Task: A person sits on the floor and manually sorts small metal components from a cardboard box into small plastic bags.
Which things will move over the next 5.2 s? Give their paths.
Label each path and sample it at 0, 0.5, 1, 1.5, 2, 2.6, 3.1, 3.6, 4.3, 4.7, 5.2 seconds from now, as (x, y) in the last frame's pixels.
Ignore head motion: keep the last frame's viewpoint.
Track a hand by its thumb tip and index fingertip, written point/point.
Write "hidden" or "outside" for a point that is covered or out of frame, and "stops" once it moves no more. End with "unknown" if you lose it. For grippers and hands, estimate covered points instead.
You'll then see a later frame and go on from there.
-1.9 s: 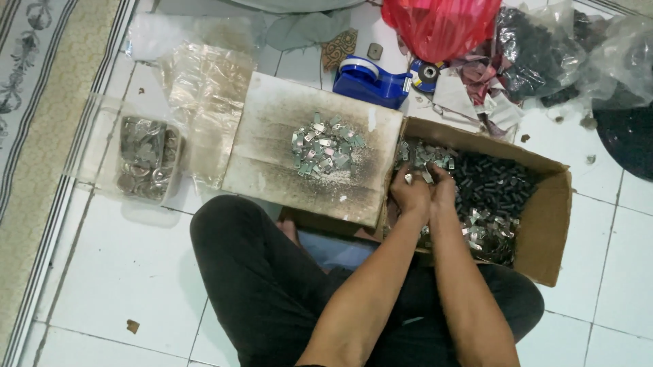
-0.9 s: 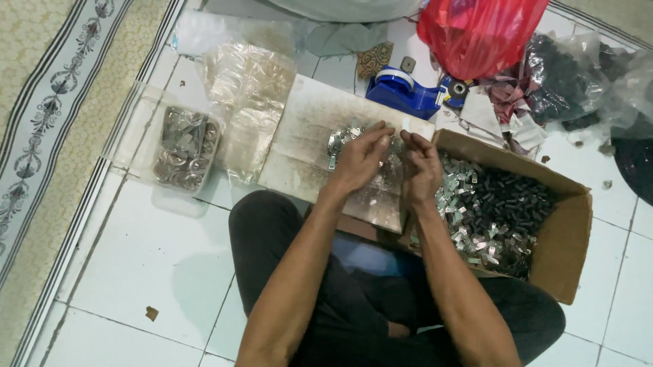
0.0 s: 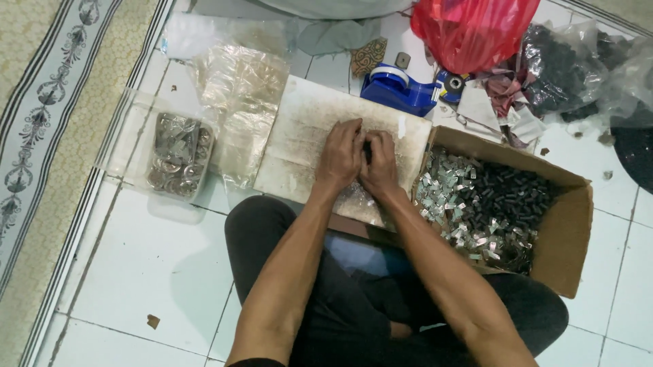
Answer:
pile of small silver metal pieces: (364, 155) (363, 151) (363, 151) (363, 151) (363, 151) (363, 151) (363, 151) (363, 151) (377, 143) (370, 148) (349, 143)
handful of silver metal pieces: hidden hidden hidden (453, 177) (440, 186) (434, 182) (462, 176) (400, 151) hidden hidden hidden
left hand: (363, 135)/(362, 119) (428, 174)/(430, 163) (431, 170)/(424, 185) (447, 169)/(448, 171) (444, 192)/(425, 184) (436, 171)/(432, 178) (466, 169)/(465, 166) (392, 135)/(400, 133) (384, 154)/(374, 117) (376, 148)/(378, 124) (364, 100)/(353, 107)
right hand: (359, 148)/(358, 138) (440, 145)/(447, 138) (427, 178)/(427, 163) (464, 169)/(458, 171) (442, 167)/(448, 169) (431, 178)/(436, 175) (480, 166)/(475, 166) (417, 133)/(409, 134) (360, 176)/(395, 125) (357, 154)/(367, 133) (354, 134)/(356, 124)

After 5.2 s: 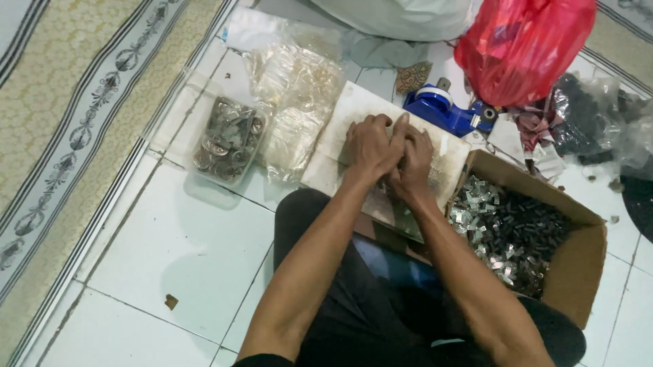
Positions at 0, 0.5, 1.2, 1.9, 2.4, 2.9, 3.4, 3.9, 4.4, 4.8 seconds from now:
small clear plastic bag: hidden hidden (309, 104) (316, 112) (299, 129) (276, 135) (272, 149) (292, 129) (371, 147) (351, 124)
left hand: (407, 118)/(390, 124) (290, 107)/(291, 113) (325, 97)/(315, 100) (292, 98)/(283, 104) (274, 147)/(272, 151) (272, 137)/(272, 140) (271, 169)/(249, 165) (279, 114)/(276, 102) (372, 131)/(379, 135) (363, 140)/(371, 134)
right hand: (388, 149)/(391, 140) (307, 151)/(303, 131) (320, 120)/(325, 120) (362, 90)/(364, 93) (345, 105)/(347, 111) (285, 137)/(291, 133) (281, 138)/(285, 137) (299, 110)/(312, 97) (387, 136)/(391, 135) (385, 180)/(415, 154)

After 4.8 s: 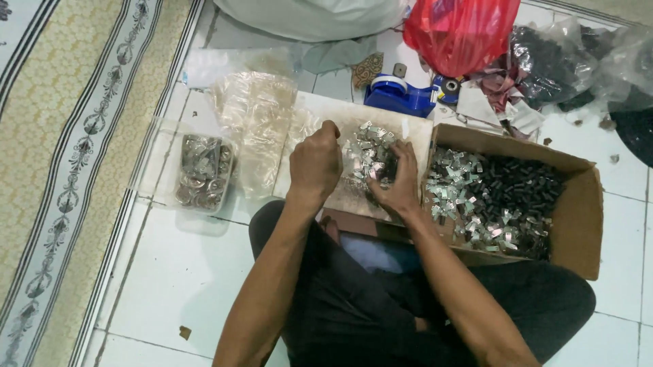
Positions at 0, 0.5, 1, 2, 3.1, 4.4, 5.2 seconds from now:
small clear plastic bag: (311, 133) (312, 134) (313, 143) (309, 154) stops
pile of small silver metal pieces: (372, 153) (377, 140) (377, 140) (362, 149) (354, 155) stops
left hand: (327, 145)/(333, 138) (319, 144)/(326, 148) (341, 167)/(342, 175) (345, 165)/(350, 142) (344, 163)/(352, 138) (356, 167)/(359, 141) (357, 169)/(359, 141)
right hand: (367, 177)/(390, 144) (344, 152)/(343, 138) (345, 152)/(349, 144) (352, 167)/(357, 133) (427, 120)/(420, 135) (388, 132)/(380, 135) (394, 138)/(371, 131)

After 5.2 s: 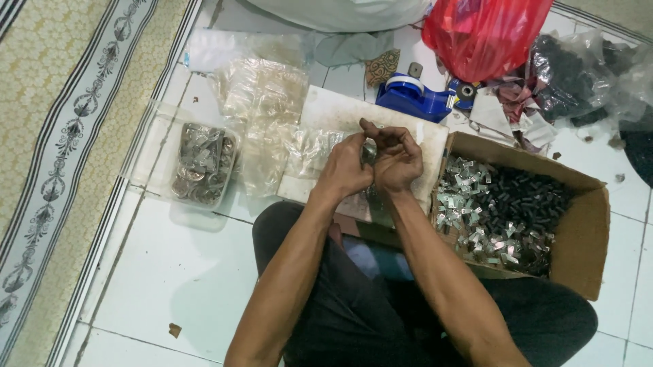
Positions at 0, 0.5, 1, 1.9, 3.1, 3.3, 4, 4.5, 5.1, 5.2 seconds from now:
small clear plastic bag: (315, 151) (313, 147) (310, 146) (312, 151) (313, 151) (315, 152) (314, 156) (305, 113) (299, 108) (318, 111)
left hand: (366, 167)/(369, 139) (353, 165)/(359, 134) (352, 159)/(354, 131) (359, 168)/(368, 140) (366, 171)/(370, 140) (367, 171)/(370, 141) (359, 168)/(362, 138) (275, 92)/(285, 80) (269, 74)/(281, 48) (289, 89)/(301, 61)
right hand: (408, 139)/(385, 129) (379, 153)/(379, 138) (353, 186)/(385, 134) (402, 128)/(399, 137) (399, 135)/(392, 138) (405, 142)/(395, 147) (373, 163)/(372, 156) (333, 86)/(336, 88) (329, 84)/(332, 93) (342, 94)/(343, 105)

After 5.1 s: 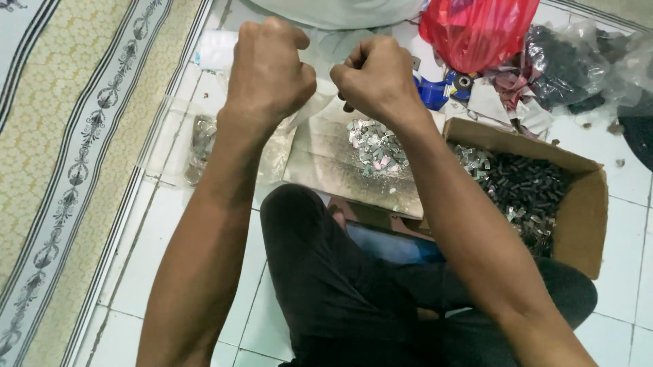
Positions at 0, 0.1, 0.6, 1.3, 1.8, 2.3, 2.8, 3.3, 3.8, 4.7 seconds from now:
small clear plastic bag: (317, 100) (334, 104) (327, 118) (342, 128) (341, 131) (341, 133) (340, 137) (339, 137) (341, 136) (322, 119)
pile of small silver metal pieces: (377, 147) (377, 147) (390, 152) (398, 146) (398, 150) (389, 133) stops
handful of silver metal pieces: hidden hidden hidden hidden hidden (435, 129) (417, 134) (411, 141) (400, 154) hidden
left hand: (289, 67)/(301, 43) (307, 82)/(319, 55) (376, 125)/(389, 106) (395, 148)/(402, 119) (388, 152)/(398, 128) (395, 160)/(400, 136) (397, 167)/(397, 141) (401, 162)/(396, 138) (399, 166)/(397, 141) (365, 104)/(372, 77)
right hand: (346, 77)/(348, 85) (357, 86)/(359, 97) (371, 150)/(393, 126) (390, 141)/(396, 141) (399, 136)/(398, 141) (444, 116)/(441, 129) (422, 125)/(425, 134) (420, 142)/(420, 142) (424, 140)/(415, 146) (383, 103)/(385, 114)

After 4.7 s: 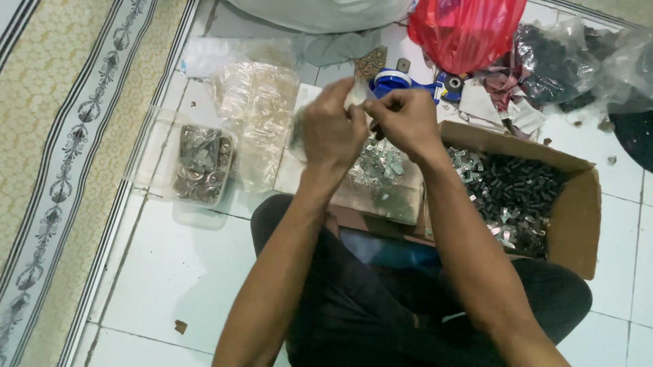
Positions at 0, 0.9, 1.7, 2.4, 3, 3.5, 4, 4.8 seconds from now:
small clear plastic bag: (308, 124) (329, 108) (306, 140) (318, 144) (325, 146) stops
pile of small silver metal pieces: (377, 161) (377, 161) (365, 162) (379, 160) (390, 163) (395, 164) hidden hidden
handful of silver metal pieces: hidden hidden hidden hidden (406, 139) (419, 140) (411, 141) (400, 147)
left hand: (349, 108)/(356, 80) (309, 92)/(312, 75) (358, 138)/(364, 110) (369, 145)/(373, 116) (380, 155)/(383, 127) (383, 161)/(390, 129) (382, 161)/(386, 127) (384, 160)/(383, 125)
right hand: (369, 105)/(372, 116) (348, 84)/(364, 108) (349, 163)/(356, 140) (365, 149)/(376, 150) (396, 140)/(398, 139) (434, 120)/(427, 125) (433, 126)/(418, 124) (419, 139)/(411, 131)

